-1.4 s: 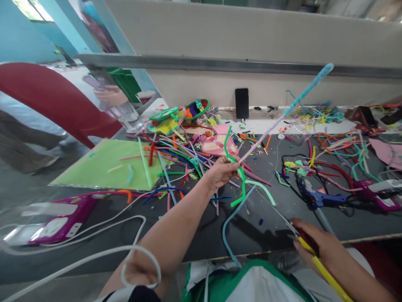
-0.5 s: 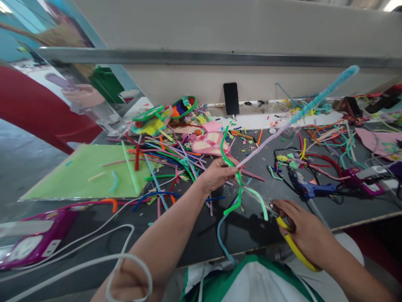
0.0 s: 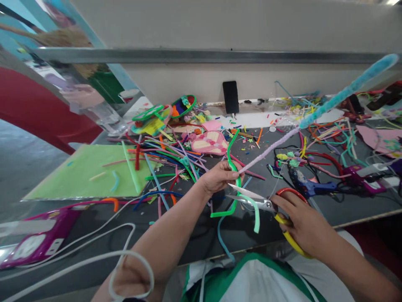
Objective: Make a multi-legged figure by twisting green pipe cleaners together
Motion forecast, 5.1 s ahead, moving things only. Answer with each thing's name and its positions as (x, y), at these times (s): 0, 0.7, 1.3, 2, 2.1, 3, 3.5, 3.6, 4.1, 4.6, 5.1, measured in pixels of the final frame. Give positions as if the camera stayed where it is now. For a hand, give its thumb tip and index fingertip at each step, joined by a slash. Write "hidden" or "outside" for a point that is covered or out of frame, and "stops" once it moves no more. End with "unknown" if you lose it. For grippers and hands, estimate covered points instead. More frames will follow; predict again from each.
green pipe cleaner figure with lilac and blue stem: (249, 165) (250, 168) (226, 148) (229, 170) (231, 172) (265, 156) (250, 158) (248, 159) (244, 158) (242, 159) (244, 165)
scissors with red and yellow handles: (268, 205) (269, 204) (275, 200) (266, 191) stops
short mint pipe cleaner piece: (254, 206) (260, 206) (260, 197) stops
left hand: (238, 175)/(240, 174) (240, 176)/(242, 174) (221, 158)/(221, 155) (223, 164)/(226, 165) (227, 164)/(230, 167) (241, 143)/(246, 140) (234, 147)/(237, 153) (237, 150)/(238, 155) (234, 144)/(233, 152) (233, 147)/(231, 153) (238, 152)/(235, 157)
right hand: (285, 220)/(269, 202) (286, 219)/(274, 209) (285, 211)/(274, 197) (291, 176)/(284, 171) (304, 162)/(294, 159) (282, 140)/(282, 143) (262, 146)/(262, 149) (259, 148)/(260, 152) (262, 146)/(255, 151) (258, 152)/(256, 160) (254, 157)/(250, 158)

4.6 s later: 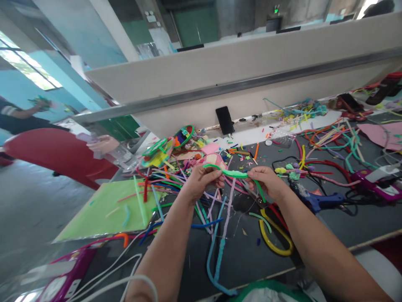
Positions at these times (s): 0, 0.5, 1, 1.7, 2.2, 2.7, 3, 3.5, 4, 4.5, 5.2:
green pipe cleaner figure with lilac and blue stem: (234, 183) (237, 188) (237, 191) (237, 196) (236, 197) (246, 188) (246, 186) (246, 185) (246, 185) (243, 187) (241, 188)
long green pipe cleaner: hidden hidden hidden hidden hidden (185, 204) (185, 204) (196, 207) (165, 194) (203, 184) (221, 189)
left hand: (223, 173)/(223, 177) (227, 177)/(228, 181) (226, 176)/(224, 180) (228, 184)/(223, 189) (231, 181)/(223, 188) (193, 167)/(191, 171) (186, 187)/(181, 192) (194, 197)/(186, 205) (187, 185)/(187, 182) (225, 181)/(224, 182) (242, 190)/(244, 192)
right hand: (247, 173)/(248, 181) (245, 179)/(243, 179) (244, 182)/(242, 182) (242, 186)/(241, 186) (242, 184)/(240, 186) (246, 179)/(249, 181) (248, 176)/(250, 177) (247, 176)/(249, 177) (247, 176)/(251, 179) (245, 178)/(246, 178) (244, 179)/(245, 181)

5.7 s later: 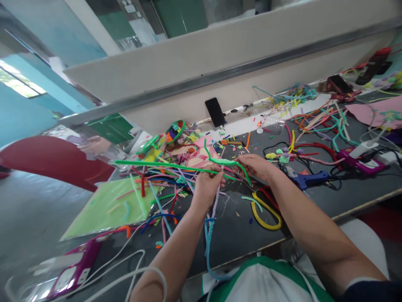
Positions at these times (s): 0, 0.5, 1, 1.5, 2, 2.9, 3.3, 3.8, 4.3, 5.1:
green pipe cleaner figure with lilac and blue stem: (222, 169) (215, 169) (211, 168) (209, 165) (208, 165) (224, 175) (229, 176) (231, 180) (229, 177) (230, 181)
long green pipe cleaner: (188, 169) (183, 163) (181, 162) (175, 165) (176, 167) (217, 169) (220, 173) (225, 174) (225, 172) (232, 170)
left hand: (225, 172)/(222, 171) (218, 172)/(215, 168) (216, 169)/(211, 169) (212, 167)/(209, 165) (212, 167)/(209, 166) (233, 179)/(232, 177) (234, 183)/(235, 181) (239, 188)/(242, 185) (236, 182)/(234, 181) (235, 185)/(234, 188)
right hand: (238, 157)/(235, 163) (239, 166)/(236, 166) (235, 162)/(230, 160) (228, 171)/(223, 166) (225, 174)/(220, 174) (226, 171)/(224, 164) (233, 158)/(231, 158) (226, 165)/(222, 160) (231, 161)/(231, 165) (239, 154)/(235, 148)

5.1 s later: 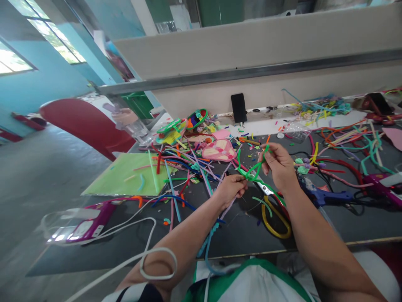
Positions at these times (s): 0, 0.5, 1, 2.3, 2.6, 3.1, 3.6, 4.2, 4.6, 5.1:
green pipe cleaner figure with lilac and blue stem: (247, 178) (250, 181) (226, 162) (240, 158) (242, 162) (228, 155) (236, 140) (236, 142) (234, 143) (232, 144)
long green pipe cleaner: (254, 168) (256, 170) (218, 149) (248, 148) (248, 144) (225, 138) (233, 121) (233, 124) (228, 124) (224, 126)
left hand: (250, 183)/(247, 186) (252, 185)/(253, 188) (231, 163)/(229, 168) (244, 164)/(246, 166) (223, 159)/(226, 155) (224, 159)/(231, 154) (231, 143)/(235, 143) (231, 143)/(233, 144) (228, 143)/(231, 142) (226, 144)/(230, 148)
right hand: (265, 153)/(262, 147) (269, 152)/(266, 145) (246, 170)/(243, 157) (246, 156)/(244, 158) (246, 158)/(243, 159) (233, 153)/(233, 158) (238, 142)/(239, 139) (240, 142)/(237, 144) (237, 143)/(236, 145) (234, 143)/(231, 141)

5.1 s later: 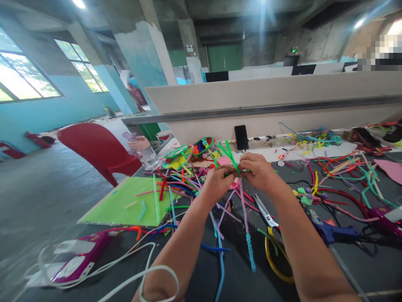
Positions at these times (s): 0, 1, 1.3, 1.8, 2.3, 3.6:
left hand: (234, 175)/(237, 179) (234, 173)/(233, 176) (233, 173)/(233, 176) (233, 173)/(233, 178) (235, 173)/(234, 182) (229, 170)/(227, 178)
right hand: (241, 173)/(238, 172) (241, 173)/(237, 171) (242, 171)/(234, 166) (240, 171)/(234, 163) (240, 169)/(235, 171) (246, 165)/(242, 163)

